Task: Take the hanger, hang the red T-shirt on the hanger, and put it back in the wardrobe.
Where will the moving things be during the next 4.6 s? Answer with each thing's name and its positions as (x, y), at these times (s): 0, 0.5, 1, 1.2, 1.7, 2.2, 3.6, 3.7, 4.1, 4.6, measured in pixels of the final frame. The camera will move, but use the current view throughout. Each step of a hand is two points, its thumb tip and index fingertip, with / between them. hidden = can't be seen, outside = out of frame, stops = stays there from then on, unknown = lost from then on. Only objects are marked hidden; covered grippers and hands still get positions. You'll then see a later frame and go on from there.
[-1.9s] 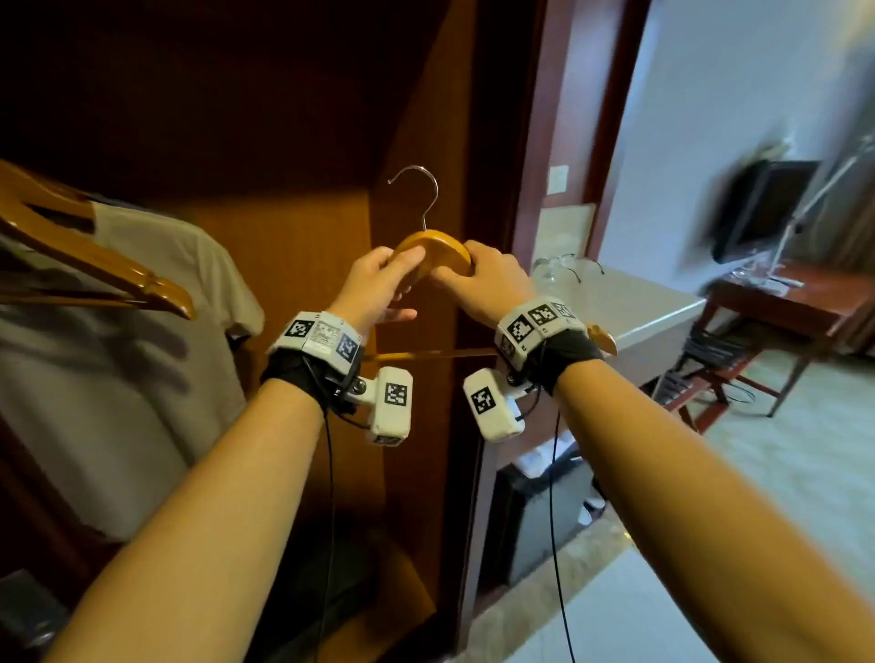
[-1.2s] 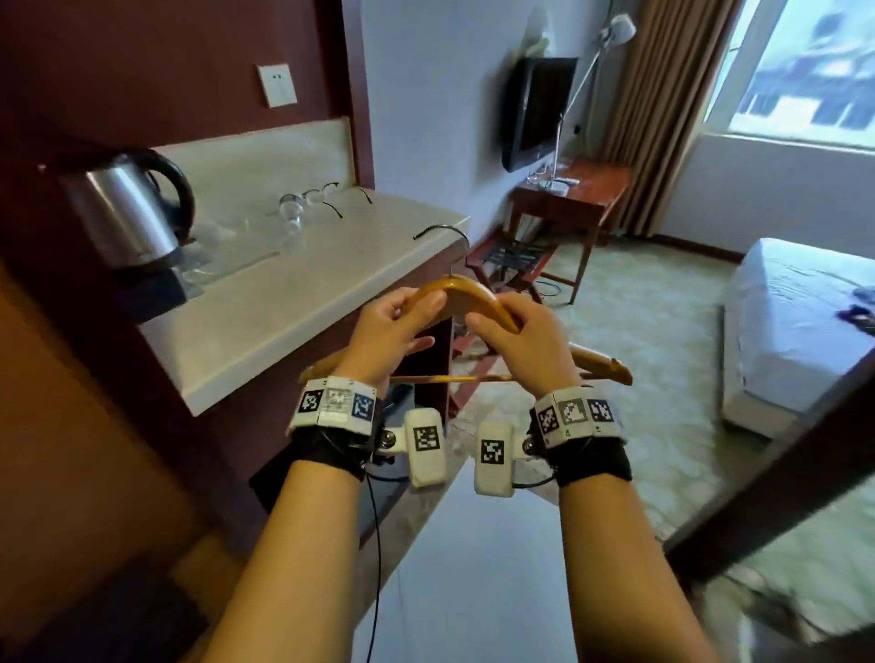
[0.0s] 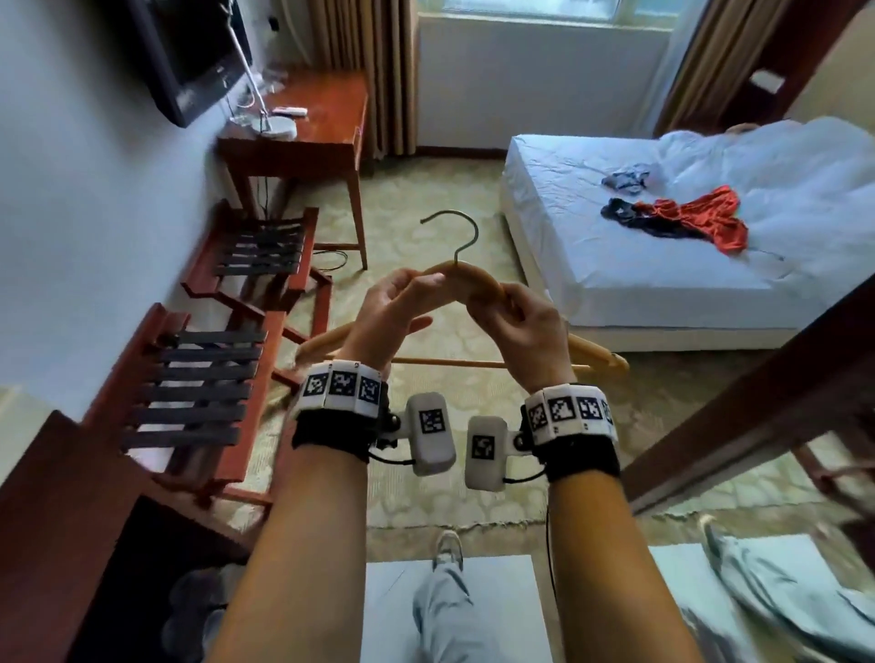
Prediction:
wooden hanger: (462, 279) (486, 121) (504, 69) (522, 49) (588, 43) (644, 40) (715, 162) (713, 171) (708, 186) (702, 192)
left hand: (437, 283)/(442, 286) (473, 120)/(474, 127) (493, 70)/(495, 72) (513, 47)/(513, 50) (580, 40)/(580, 47) (637, 37)/(635, 43) (693, 158)/(690, 161) (687, 168)/(684, 172) (677, 194)/(679, 199) (673, 201)/(670, 205)
right hand: (473, 304)/(478, 298) (492, 134)/(495, 133) (507, 78)/(510, 85) (522, 58)/(526, 64) (586, 47)/(590, 56) (642, 42)/(646, 50) (710, 161)/(708, 167) (708, 169)/(706, 174) (702, 186)/(701, 188) (695, 191)/(698, 193)

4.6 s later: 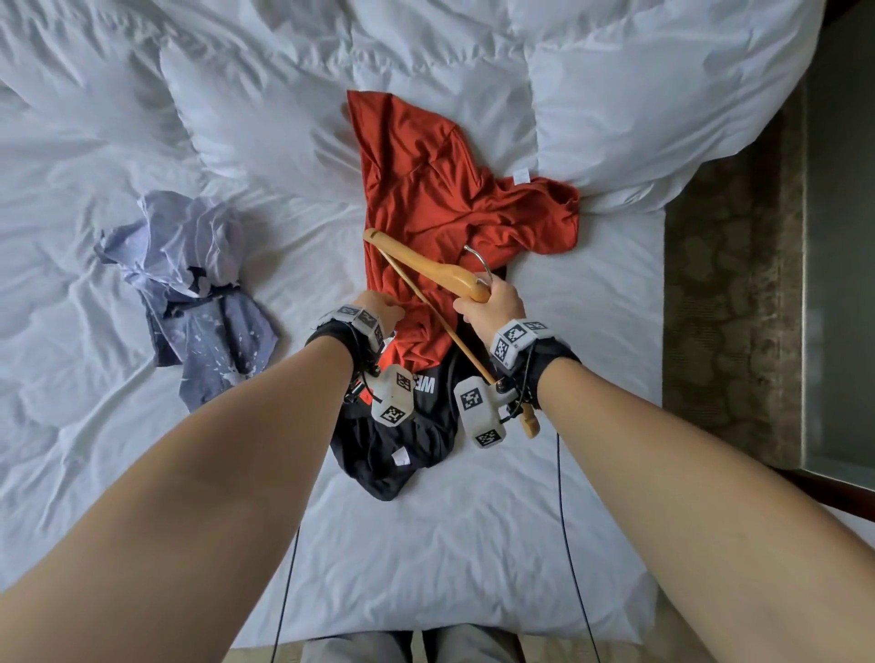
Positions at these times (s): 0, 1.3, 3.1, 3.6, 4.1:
wooden hanger: (465, 283) (620, 171) hidden hidden hidden
red T-shirt: (435, 212) (399, 385) hidden outside outside
left hand: (402, 314)/(401, 319) (443, 218)/(360, 284) unknown
right hand: (460, 306)/(460, 292) (550, 310)/(567, 167) unknown

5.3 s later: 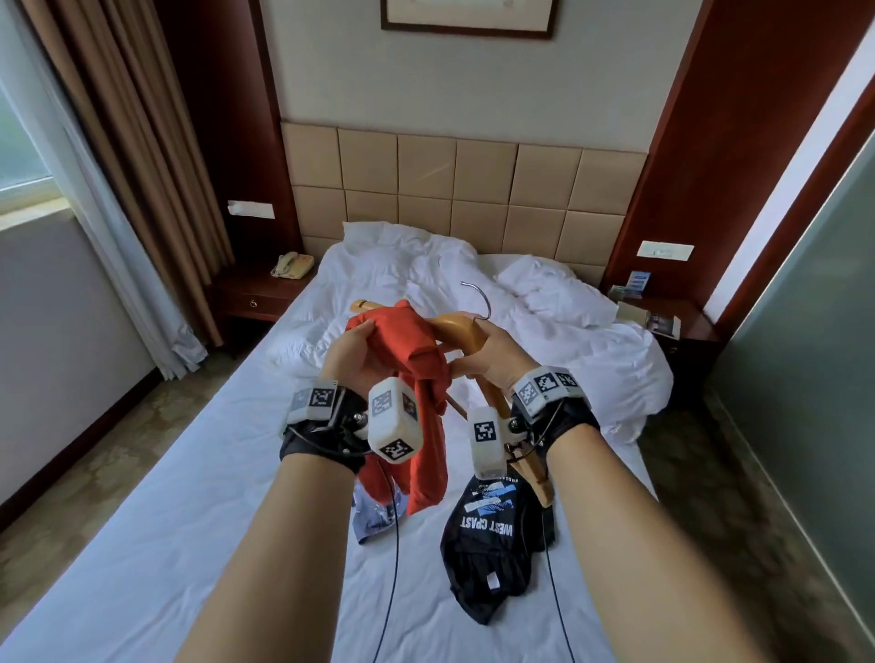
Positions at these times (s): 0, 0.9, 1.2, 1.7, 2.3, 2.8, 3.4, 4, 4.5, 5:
wooden hanger: (461, 329) (486, 360) (510, 359) (547, 366) (568, 388) (564, 378) (563, 337) (558, 326) (586, 336) (604, 356)
red T-shirt: (417, 383) (433, 420) (469, 417) (515, 448) (524, 427) (527, 427) (533, 428) (504, 407) (504, 410) (509, 422)
left hand: (376, 324)/(399, 330) (387, 373)/(398, 379) (442, 388)/(445, 401) (518, 407)/(515, 410) (506, 377)/(513, 379) (526, 380)/(526, 383) (520, 388)/(518, 386) (503, 374)/(494, 367) (468, 386)/(476, 380) (471, 384)/(480, 382)
right hand: (446, 379)/(438, 329) (466, 383)/(470, 367) (492, 378)/(493, 361) (535, 390)/(532, 371) (548, 415)/(546, 379) (537, 399)/(540, 366) (547, 363)/(551, 336) (536, 344)/(545, 327) (560, 345)/(578, 333) (578, 366)/(598, 353)

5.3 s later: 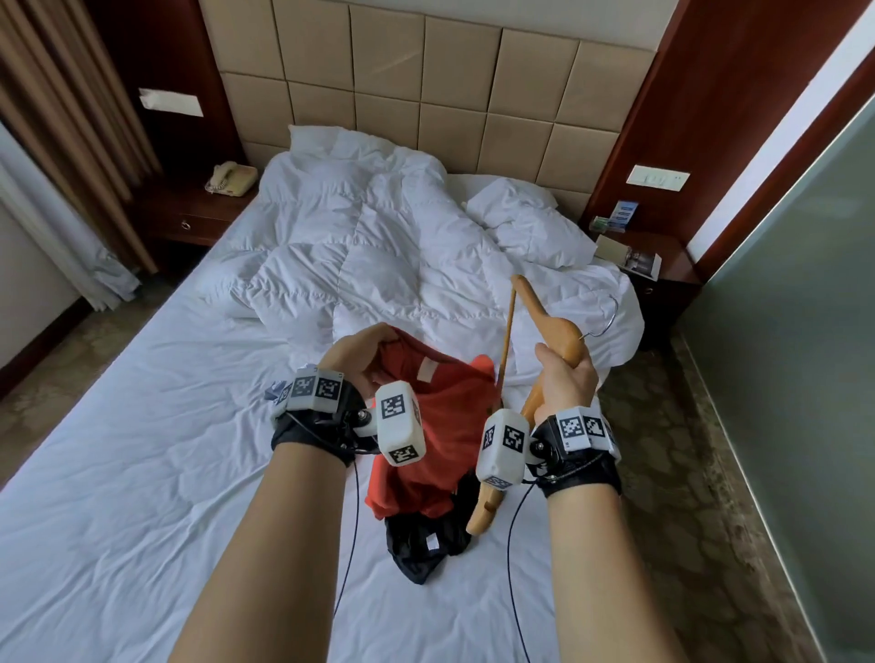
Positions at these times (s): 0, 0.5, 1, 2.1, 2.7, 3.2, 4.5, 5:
wooden hanger: (561, 336) (541, 341) (521, 355) (482, 317) (513, 196) (581, 110) (626, 40) (644, 12)
red T-shirt: (437, 424) (394, 436) (381, 445) (389, 406) (423, 356) (506, 330) (529, 303) (546, 293)
left hand: (397, 342)/(397, 351) (394, 331)/(399, 337) (339, 319)/(352, 316) (391, 304)/(401, 306) (485, 167)/(487, 191) (644, 95)/(548, 130) (704, 1)/(599, 50) outside
right hand: (536, 342)/(556, 332) (522, 339)/(525, 338) (546, 332)/(523, 363) (461, 321)/(478, 316) (490, 226)/(490, 207) (546, 145)/(561, 140) (673, 35)/(631, 75) (649, 110)/(674, 138)

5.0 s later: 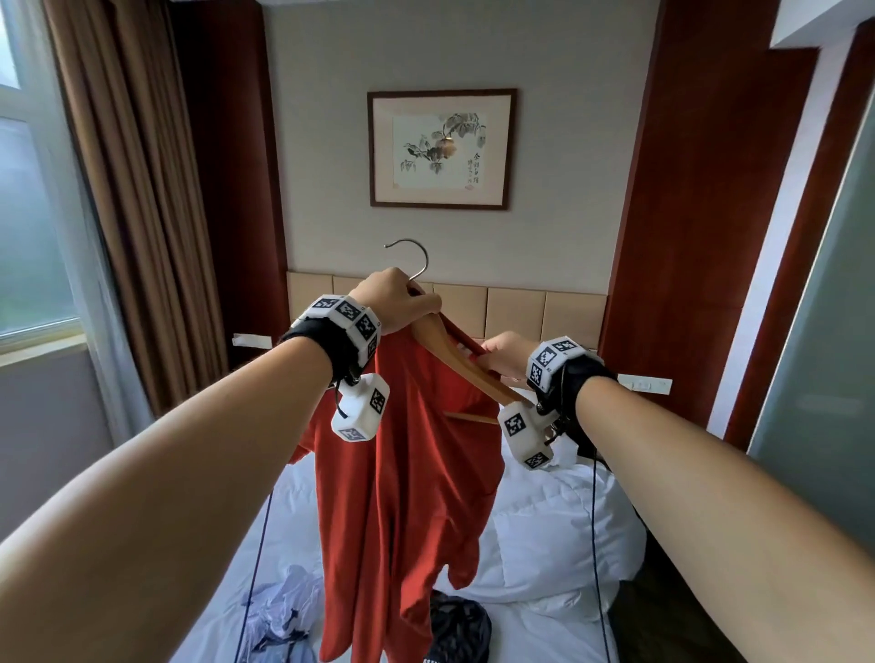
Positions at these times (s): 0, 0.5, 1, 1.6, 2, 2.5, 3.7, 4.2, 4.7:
wooden hanger: (425, 324) (419, 317) (424, 310) (418, 311) (416, 331) (428, 335) (362, 380) (354, 436) (349, 486)
red T-shirt: (403, 472) (412, 463) (424, 460) (417, 464) (420, 467) (423, 485) (304, 522) (270, 570) (247, 637)
left hand: (442, 304)/(425, 316) (428, 294)/(411, 309) (427, 291)/(407, 308) (422, 292)/(403, 311) (421, 307)/(402, 325) (436, 308)/(419, 329) (291, 388)/(280, 417) (227, 459)/(226, 476) (219, 488)/(211, 505)
right hand: (470, 358)/(484, 373) (521, 375)/(527, 372) (546, 364)/(539, 364) (544, 385)/(550, 386) (525, 372)/(531, 382) (456, 339)/(449, 363) (366, 416)/(376, 404) (353, 454)/(368, 456) (336, 499)/(360, 505)

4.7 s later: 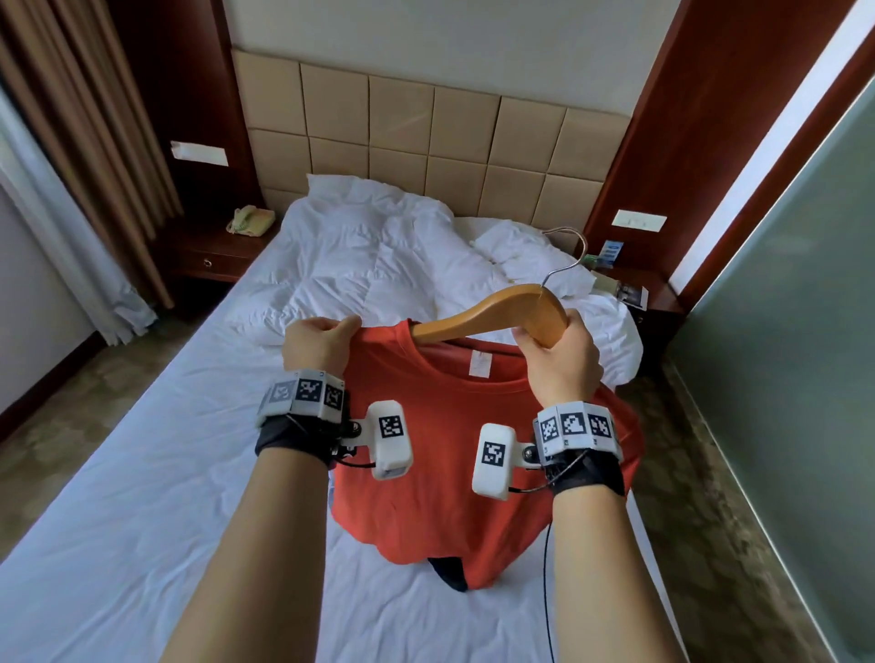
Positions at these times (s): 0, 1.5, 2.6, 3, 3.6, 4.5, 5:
wooden hanger: (530, 308) (425, 303) (489, 330) (622, 375) outside hidden hidden
red T-shirt: (447, 444) (412, 453) (466, 457) (563, 490) outside hidden hidden
left hand: (359, 313)/(354, 332) (413, 291)/(397, 317) (475, 324)/(444, 356) (611, 372)/(556, 388) outside unknown
right hand: (519, 321)/(544, 327) (550, 362)/(529, 384) (512, 376)/(525, 370) (624, 427)/(635, 418) outside unknown

